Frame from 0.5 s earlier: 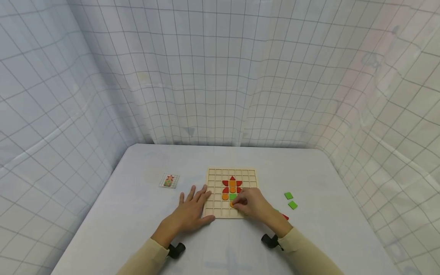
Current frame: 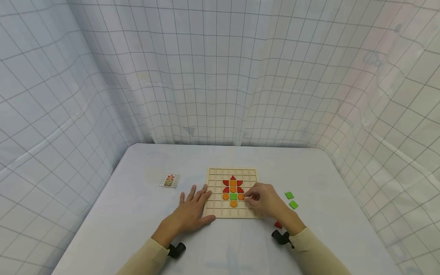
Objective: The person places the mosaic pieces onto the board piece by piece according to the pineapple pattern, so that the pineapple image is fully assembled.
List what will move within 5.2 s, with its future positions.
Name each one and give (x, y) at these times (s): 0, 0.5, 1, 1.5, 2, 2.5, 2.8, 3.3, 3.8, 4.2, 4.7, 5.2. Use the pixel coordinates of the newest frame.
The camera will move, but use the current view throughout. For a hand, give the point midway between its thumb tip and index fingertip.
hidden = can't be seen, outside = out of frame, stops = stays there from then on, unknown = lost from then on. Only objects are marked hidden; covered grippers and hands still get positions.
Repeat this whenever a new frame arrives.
green square tile: (289, 196) (289, 196) (289, 196) (289, 196) (288, 196) (287, 197) (285, 197) (276, 194) (262, 198) (249, 202) (244, 204) (241, 204)
right hand: (238, 199) (258, 194) (274, 194) (278, 197) (279, 198) (279, 198) (277, 198) (270, 196) (255, 200) (242, 204) (237, 207) (234, 207)

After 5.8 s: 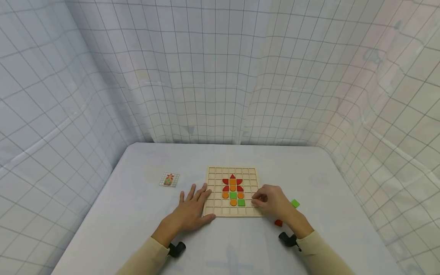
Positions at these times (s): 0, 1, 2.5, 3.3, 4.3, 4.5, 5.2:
green square tile: hidden (276, 210) (258, 201) (233, 201) (225, 202) stops
right hand: (245, 201) (268, 211) (250, 203) (226, 204) (219, 206) (218, 206) (228, 201)

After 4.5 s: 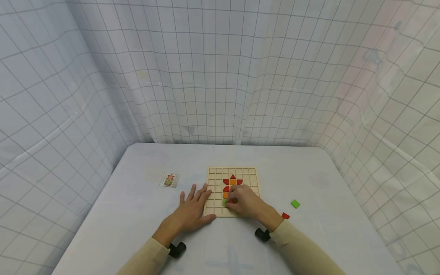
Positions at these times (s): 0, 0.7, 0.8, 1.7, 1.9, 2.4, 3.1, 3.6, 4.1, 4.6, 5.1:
green square tile: (295, 203) (295, 203) (295, 203) (295, 203) (296, 204) (295, 204) (289, 201) (274, 200) (255, 204) (243, 210) (238, 212)
right hand: (218, 205) (228, 201) (231, 200) (282, 203) (286, 206) (287, 205) (282, 202) (267, 202) (248, 206) (236, 212) (230, 213)

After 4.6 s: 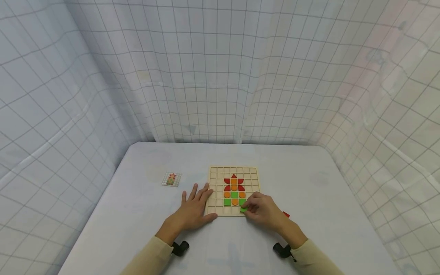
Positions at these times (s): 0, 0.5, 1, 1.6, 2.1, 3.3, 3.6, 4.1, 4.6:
green square tile: (243, 210) (239, 212) (236, 212) stops
right hand: (237, 211) (231, 213) (229, 213) (227, 213) (231, 210) (265, 217) (271, 219) (276, 218) (276, 216)

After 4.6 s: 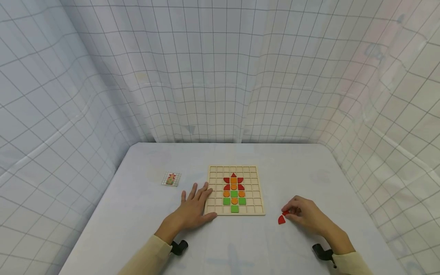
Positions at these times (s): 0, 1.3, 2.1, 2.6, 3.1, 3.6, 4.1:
red quarter-circle tile: (286, 212) (271, 206) (248, 210) (245, 210) (244, 211) stops
right hand: (276, 215) (261, 208) (240, 211) (237, 212) stops

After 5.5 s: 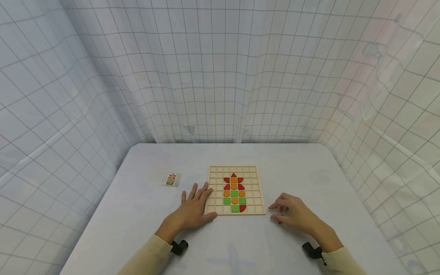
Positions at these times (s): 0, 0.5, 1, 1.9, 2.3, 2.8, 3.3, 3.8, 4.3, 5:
red quarter-circle tile: hidden (282, 220) (281, 219) (270, 210) (261, 210) (246, 207) (233, 209) (228, 211) stops
right hand: (263, 214) (271, 222) (272, 220) (261, 214) (252, 212) (237, 211) (224, 211) (220, 213) stops

